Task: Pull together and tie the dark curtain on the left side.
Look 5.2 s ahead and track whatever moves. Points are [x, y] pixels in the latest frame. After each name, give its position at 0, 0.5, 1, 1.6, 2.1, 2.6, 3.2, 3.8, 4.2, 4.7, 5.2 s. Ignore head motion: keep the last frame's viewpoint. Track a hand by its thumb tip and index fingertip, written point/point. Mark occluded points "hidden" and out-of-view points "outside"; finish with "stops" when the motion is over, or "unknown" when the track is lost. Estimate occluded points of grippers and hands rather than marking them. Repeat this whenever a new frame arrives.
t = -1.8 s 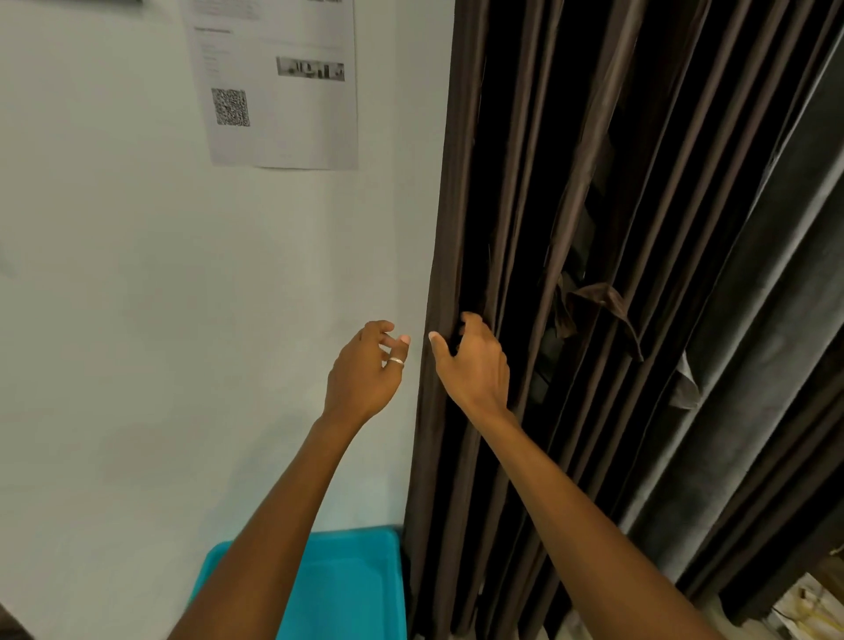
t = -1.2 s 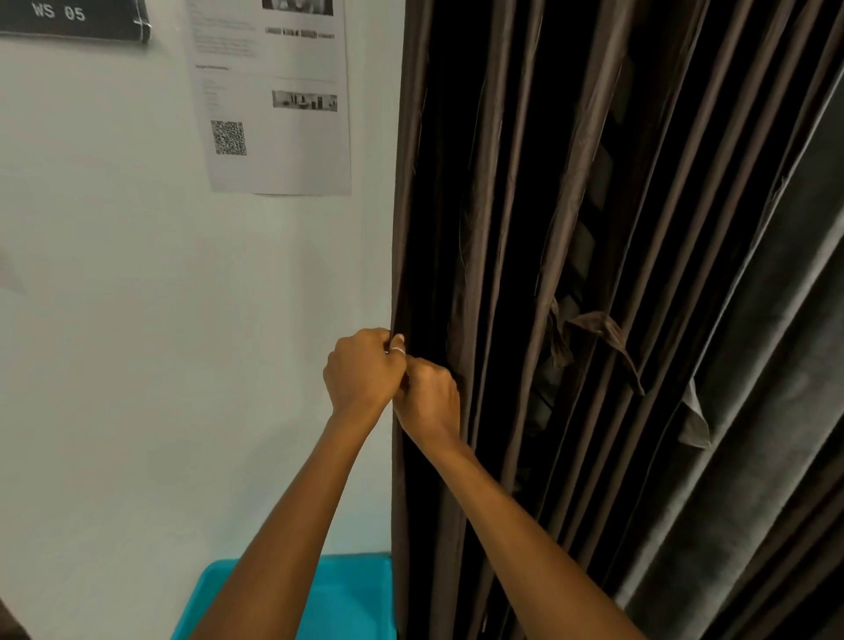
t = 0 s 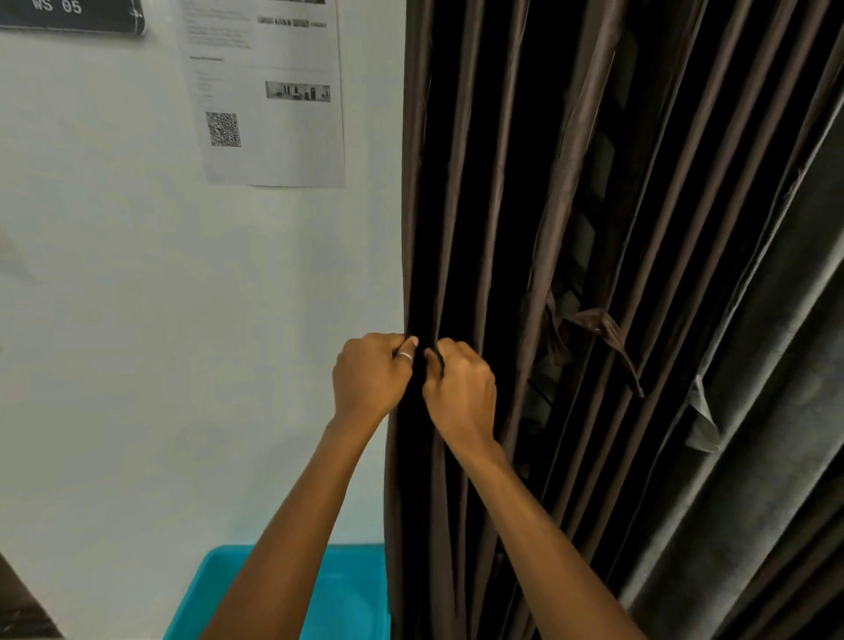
dark brown curtain: [464, 330] [465, 327] [466, 325] [462, 321] [473, 325] [473, 322] [478, 312] [490, 318] [475, 320] [468, 317] [470, 312]
left hand: [410, 338]/[395, 376] [419, 340]/[409, 373] [400, 334]/[399, 366] [346, 318]/[343, 351] [430, 333]/[424, 370] [458, 326]/[436, 371] [438, 323]/[429, 356] [403, 316]/[395, 354] [441, 325]/[429, 364] [458, 330]/[455, 366] [481, 320]/[453, 364]
right hand: [436, 353]/[438, 367] [419, 363]/[417, 358] [450, 349]/[454, 337] [565, 332]/[568, 334] [463, 350]/[460, 355] [445, 348]/[440, 359] [468, 341]/[464, 333] [581, 329]/[583, 345] [499, 350]/[497, 356] [469, 349]/[462, 353] [469, 347]/[460, 362]

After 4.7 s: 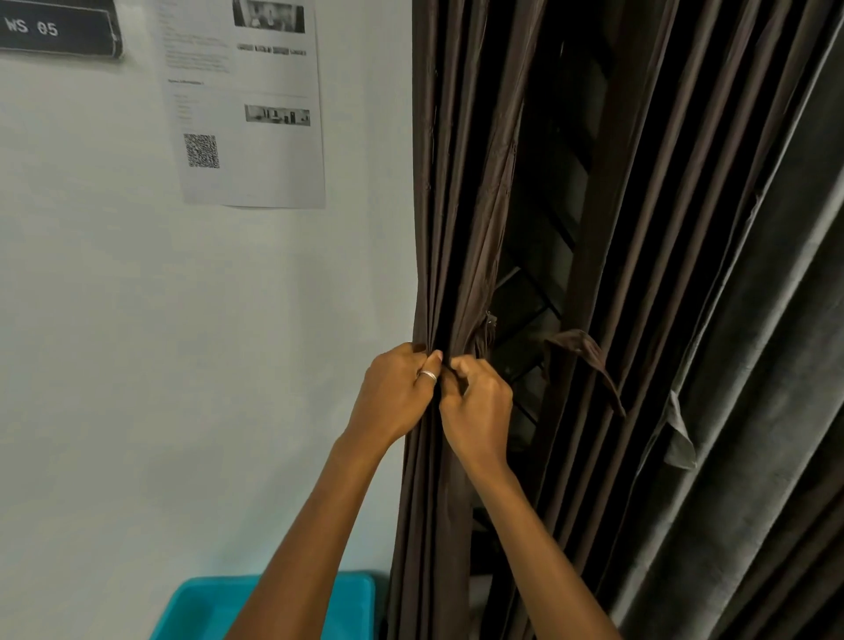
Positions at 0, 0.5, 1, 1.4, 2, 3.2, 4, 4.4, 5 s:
dark brown curtain: [448, 337] [450, 332] [451, 329] [463, 331] [471, 328] [449, 329] [457, 324] [454, 326] [462, 319]
brown fabric curtain tie: [487, 333] [487, 333] [487, 333] hidden hidden hidden hidden [500, 332] [475, 363]
left hand: [437, 351]/[434, 387] [460, 341]/[432, 385] [449, 356]/[447, 381] [467, 402]/[479, 371] [458, 333]/[441, 307] [441, 328]/[442, 315] [449, 330]/[436, 303] [443, 331]/[417, 313] [455, 310]/[448, 347]
right hand: [449, 369]/[442, 373] [448, 367]/[440, 383] [459, 337]/[466, 318] [458, 349]/[452, 335] [484, 362]/[468, 352] [486, 348]/[480, 319] [477, 324]/[456, 331] [487, 325]/[479, 340] [490, 345]/[472, 323]

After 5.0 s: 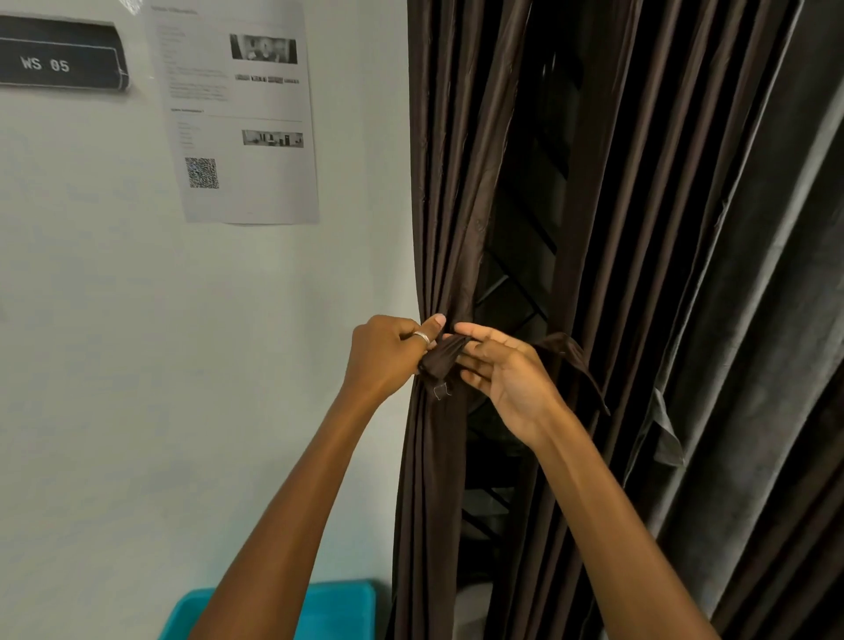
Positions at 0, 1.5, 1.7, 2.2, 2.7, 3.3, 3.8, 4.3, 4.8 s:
dark brown curtain: [444, 323] [422, 317] [421, 315] [413, 306] [413, 306] [426, 306] [437, 313] [431, 315] [439, 312]
brown fabric curtain tie: [444, 359] [435, 340] [428, 346] [424, 336] [414, 336] [439, 336] [434, 353] stops
left hand: [438, 315]/[432, 350] [419, 326]/[415, 335] [418, 326]/[412, 333] [408, 329]/[410, 334] [415, 347]/[407, 344] [419, 348]/[416, 352] [425, 333]/[414, 338] [429, 337]/[420, 339] [430, 337]/[418, 342]
right hand: [472, 348]/[455, 327] [437, 368]/[430, 362] [442, 348]/[439, 345] [435, 322]/[432, 326] [420, 321]/[425, 322] [426, 313]/[445, 312] [453, 336]/[452, 357] [431, 353]/[417, 359] [440, 357]/[441, 364]

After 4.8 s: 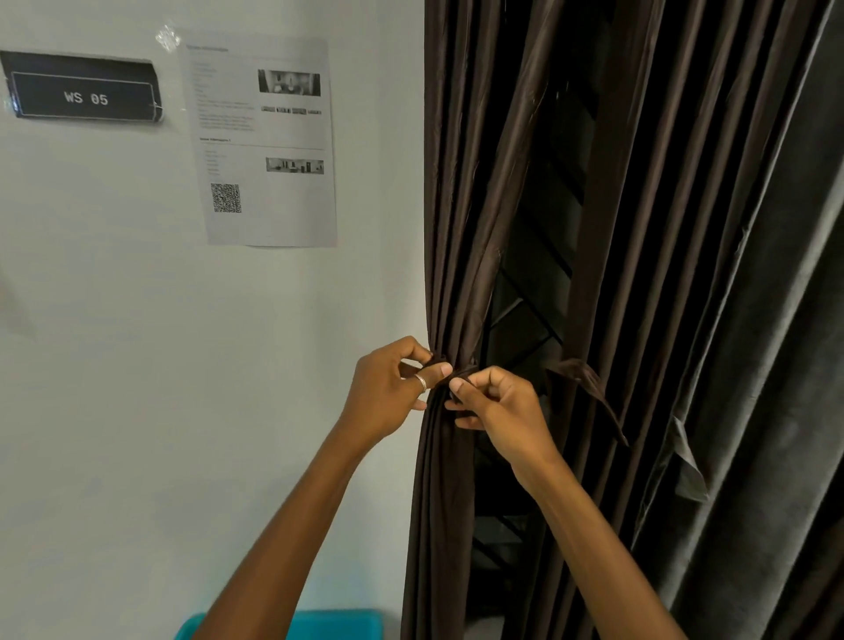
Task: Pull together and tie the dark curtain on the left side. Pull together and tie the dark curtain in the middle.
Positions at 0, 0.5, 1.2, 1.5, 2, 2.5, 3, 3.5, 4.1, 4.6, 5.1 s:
dark brown curtain: [615, 383] [615, 383] [615, 383] [615, 383] [615, 383] [615, 383] [612, 373] [621, 380] [590, 375] [592, 379] [582, 377]
brown fabric curtain tie: [450, 373] [454, 375] [452, 371] [452, 365] [447, 345] stops
brown curtain tie with white tips: [588, 379] [588, 379] [588, 379] [588, 379] [588, 379] [588, 379] [563, 376] [548, 412] [527, 464] [520, 459] [493, 452]
left hand: [446, 362]/[434, 367] [443, 372]/[439, 366] [409, 368]/[405, 372] [406, 358]/[405, 364] [423, 384]/[423, 392] [494, 400]/[499, 407] [550, 416]/[556, 419] [579, 368]/[565, 386] [516, 366]/[511, 377] [527, 380]/[517, 370] [489, 371]/[481, 364]
right hand: [456, 383]/[456, 390] [465, 379]/[467, 381] [488, 375]/[490, 379] [480, 373]/[482, 373] [494, 401]/[499, 396] [585, 364]/[604, 346] [566, 378]/[566, 373] [560, 397]/[560, 406] [564, 399]/[564, 387] [621, 381]/[624, 384] [654, 379]/[660, 393]

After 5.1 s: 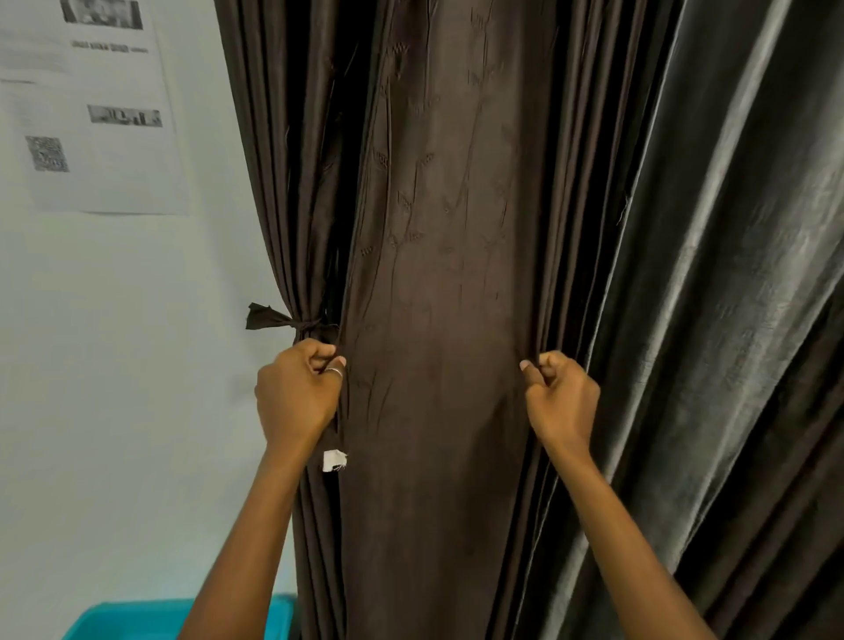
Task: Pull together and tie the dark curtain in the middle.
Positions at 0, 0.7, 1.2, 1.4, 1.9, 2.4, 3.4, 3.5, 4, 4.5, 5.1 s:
dark brown curtain: [446, 363] [485, 366] [489, 360] [484, 360] [474, 367] [495, 364] [494, 360] [496, 360] [496, 365] [510, 363] [513, 368]
brown curtain tie with white tips: [331, 446] [417, 467] [428, 465] [424, 462] [390, 457] [440, 462] [439, 455] [442, 455] [409, 453] [453, 467] [446, 466]
left hand: [337, 356]/[331, 348] [426, 377]/[429, 364] [424, 355]/[420, 369] [421, 358]/[416, 367] [388, 355]/[386, 358] [441, 364]/[440, 360] [444, 355]/[440, 370] [445, 354]/[441, 370] [415, 351]/[409, 362] [463, 365]/[462, 381] [468, 359]/[458, 382]
right hand: [528, 365]/[533, 380] [436, 385]/[431, 375] [482, 387]/[494, 362] [497, 367]/[513, 353] [542, 375]/[541, 368] [456, 385]/[448, 371] [519, 373]/[549, 360] [520, 371]/[555, 355] [572, 374]/[576, 378] [473, 393]/[466, 384] [467, 398]/[457, 404]

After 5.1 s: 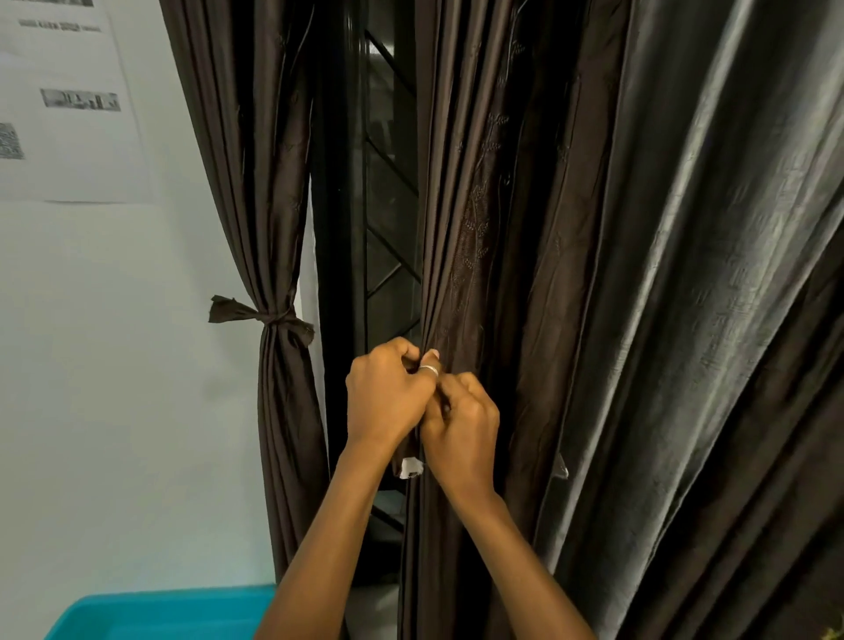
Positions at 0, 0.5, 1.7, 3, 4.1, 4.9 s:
dark brown curtain: [481, 356] [477, 361] [451, 353] [430, 343] [435, 346] [438, 350]
brown curtain tie with white tips: [409, 457] [396, 445] [414, 449] [365, 444] [374, 445] [427, 430]
left hand: [435, 348]/[425, 371] [407, 343]/[401, 365] [432, 349]/[433, 361] [389, 344]/[386, 347] [433, 353]/[453, 340] [450, 384]/[418, 353]
right hand: [435, 388]/[425, 394] [509, 348]/[562, 325] [444, 367]/[439, 373] [452, 349]/[457, 344] [440, 365]/[427, 327] [446, 344]/[459, 373]

